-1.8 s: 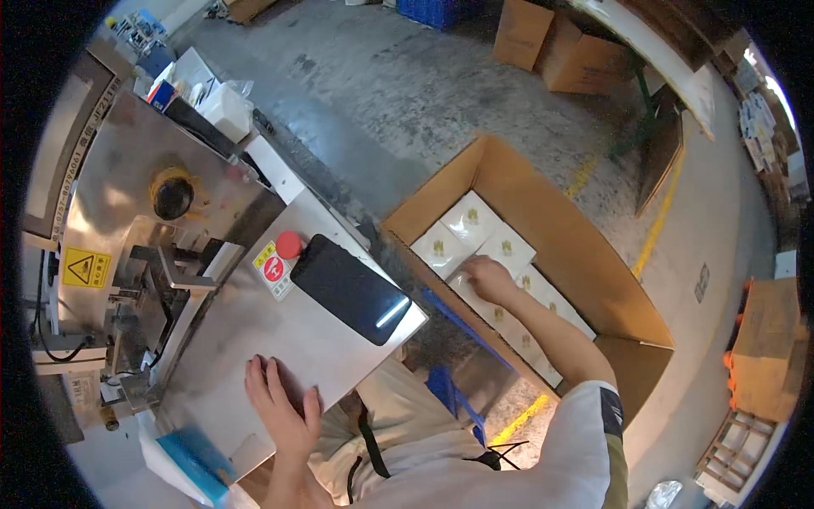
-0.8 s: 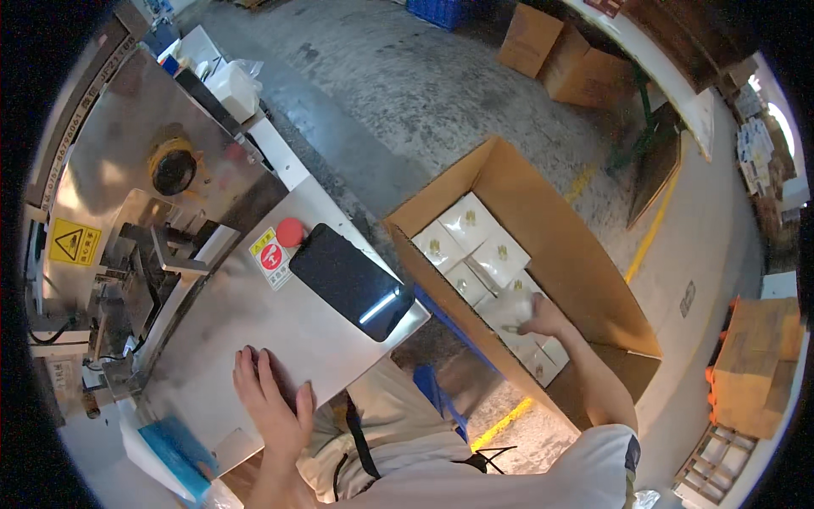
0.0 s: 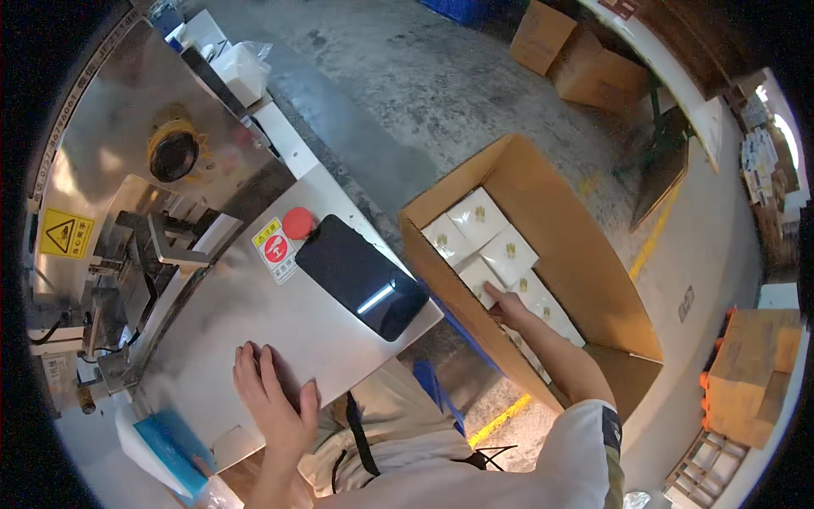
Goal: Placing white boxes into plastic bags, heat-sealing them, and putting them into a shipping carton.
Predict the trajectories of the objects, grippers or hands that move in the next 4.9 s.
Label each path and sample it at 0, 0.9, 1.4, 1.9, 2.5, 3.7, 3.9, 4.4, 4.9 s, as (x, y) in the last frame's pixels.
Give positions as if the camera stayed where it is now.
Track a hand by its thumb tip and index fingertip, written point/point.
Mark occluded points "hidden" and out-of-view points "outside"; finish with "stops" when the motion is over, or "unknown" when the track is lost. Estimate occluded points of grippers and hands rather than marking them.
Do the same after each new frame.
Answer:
clear plastic bag: hidden hidden (155, 456) (176, 489) (256, 490) (177, 302) (177, 342) (189, 317) (181, 308)
left hand: (313, 385)/(270, 351) (179, 423)/(174, 408) (142, 464)/(142, 462) (191, 502)/(191, 493) (250, 493)/(224, 478) (153, 294)/(154, 290) (146, 287)/(143, 277) (234, 392)/(203, 377) (234, 392)/(199, 377)
right hand: (491, 284)/(495, 302) (535, 270)/(534, 249) (391, 385)/(389, 334) (190, 477)/(160, 455) (264, 477)/(259, 477) (168, 257)/(181, 244) (160, 310)/(153, 286) (164, 294)/(155, 261) (152, 284)/(144, 252)

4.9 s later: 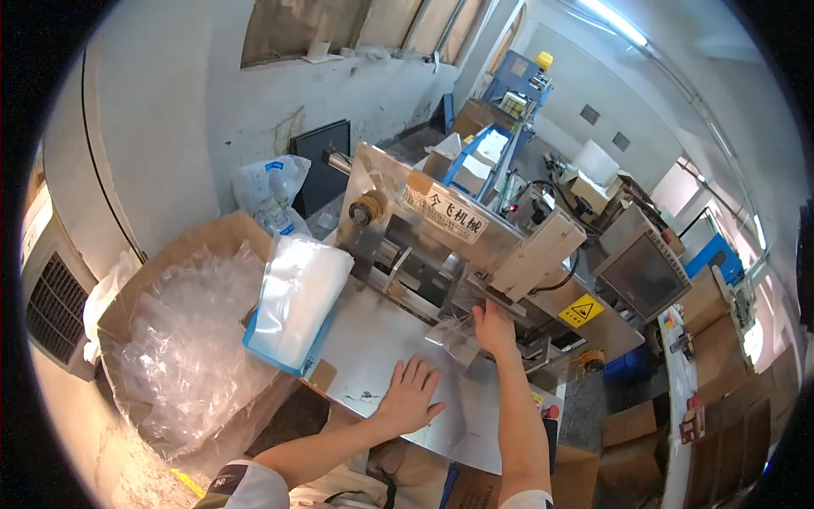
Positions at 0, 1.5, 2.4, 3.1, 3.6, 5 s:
white box with gold logo: hidden (456, 357) (459, 389) (478, 433) (482, 434) (476, 468)
left hand: (449, 405)/(440, 370) (429, 367)/(412, 339) (428, 411)/(431, 366) (468, 425)/(475, 383) (470, 422)/(476, 403) (489, 451)/(478, 443)
right hand: (479, 311)/(492, 297) (488, 434)/(498, 419) (461, 418)/(498, 378) (479, 457)/(510, 421) (503, 443)/(512, 427) (532, 449)/(526, 451)

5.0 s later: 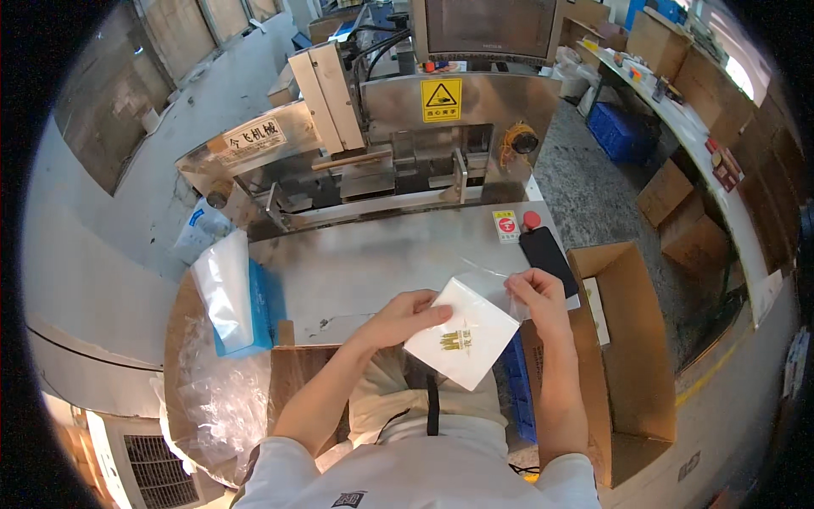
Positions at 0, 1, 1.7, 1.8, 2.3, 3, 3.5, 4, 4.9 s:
white box with gold logo: (463, 335) (466, 298) (462, 300) (461, 302) (456, 292) (450, 293) (457, 299) (455, 307) (449, 341)
left hand: (452, 310)/(453, 306) (454, 318)/(441, 271) (452, 321)/(424, 243) (450, 318)/(423, 244) (444, 312)/(431, 258) (441, 303)/(431, 259) (443, 280)/(441, 273) (436, 294)/(428, 260) (443, 302)/(437, 268)
right hand: (515, 279)/(513, 284) (500, 289)/(507, 272) (474, 323)/(504, 248) (476, 320)/(504, 248) (471, 314)/(489, 256) (474, 296)/(477, 272) (488, 282)/(488, 275) (485, 271)/(484, 267) (483, 286)/(483, 286)

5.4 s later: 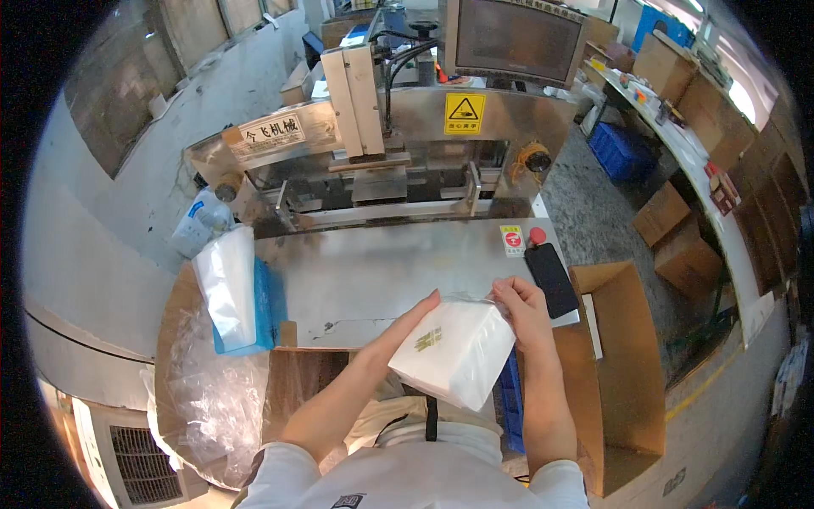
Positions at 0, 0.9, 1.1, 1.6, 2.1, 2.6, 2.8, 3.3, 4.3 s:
white box with gold logo: (453, 351) (444, 337) (447, 320) (494, 326) (501, 310) (498, 311) (487, 325) (455, 321) (445, 309)
left hand: (439, 293)/(463, 315) (415, 290)/(423, 291) (417, 294)/(409, 277) (427, 322)/(398, 284) (418, 324)/(399, 286) (420, 326)/(403, 287) (424, 325)/(402, 287) (424, 318)/(402, 285) (420, 294)/(422, 290)
right hand: (500, 284)/(494, 296) (470, 311)/(486, 279) (475, 295)/(488, 270) (539, 295)/(525, 289) (559, 337)/(550, 329) (553, 339)/(545, 331) (539, 311)/(531, 305) (512, 282)/(500, 276) (485, 293)/(483, 294)

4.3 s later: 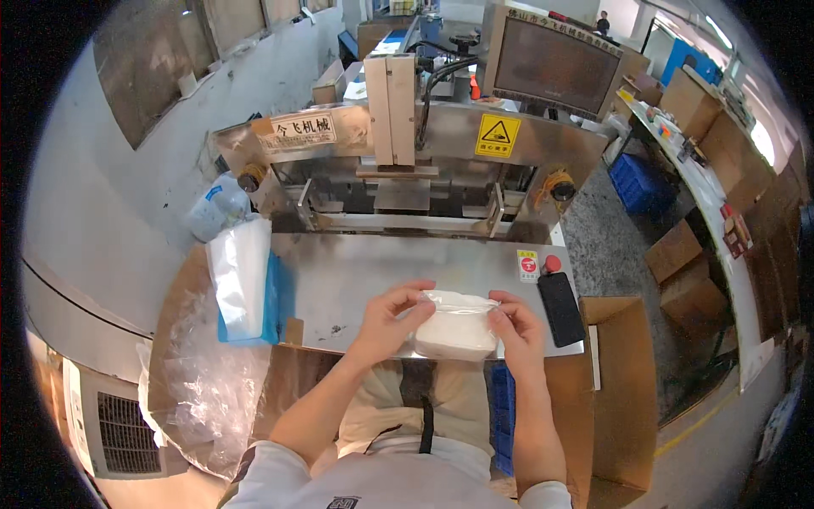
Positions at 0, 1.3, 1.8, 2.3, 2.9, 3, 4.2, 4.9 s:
white box with gold logo: (455, 327) (470, 332) (492, 390) (636, 383) (538, 394) (536, 391) hidden hidden
left hand: (432, 310)/(434, 306) (453, 361)/(442, 297) (486, 385)/(493, 339) (461, 331)/(457, 303) (536, 399)/(543, 347) (533, 392)/(537, 349) (494, 358)/(482, 315) (242, 248)/(228, 241)
right hand: (496, 316)/(494, 317) (482, 365)/(511, 297) (514, 406)/(534, 348) (648, 402)/(645, 394) (553, 406)/(566, 368) (553, 404)/(564, 365) (559, 154)/(555, 159) (598, 351)/(591, 339)

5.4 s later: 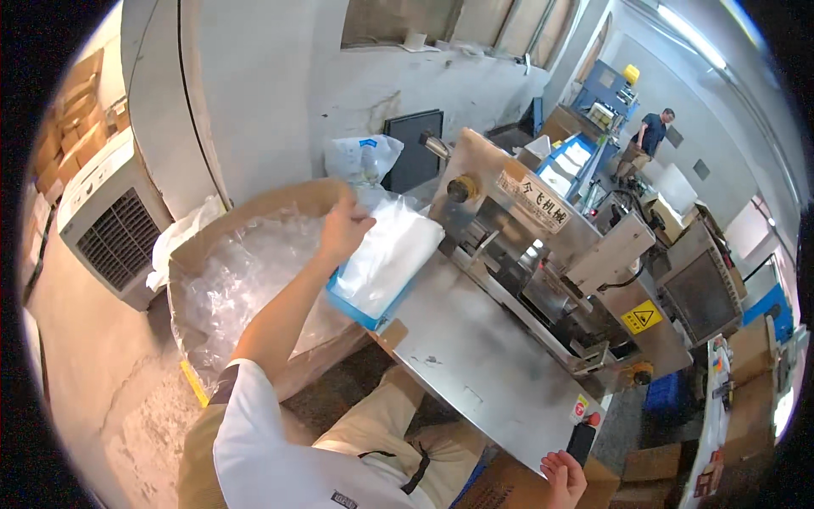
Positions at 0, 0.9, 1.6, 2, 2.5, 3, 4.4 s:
clear plastic bag: (385, 242) (486, 419) (484, 430) (483, 432) (500, 352) (498, 322) (517, 331)
left hand: (374, 219)/(362, 208) (489, 417)/(486, 414) (489, 432)/(512, 423) (470, 412)/(464, 407) (509, 321)/(496, 319) (529, 288)/(528, 273) (501, 379)/(498, 343)
right hand: (566, 467)/(565, 455) (519, 429)/(527, 429) (489, 446)/(496, 443) (507, 455)/(510, 449) (541, 351)/(541, 352) (545, 314)/(551, 307) (550, 298)/(559, 296)

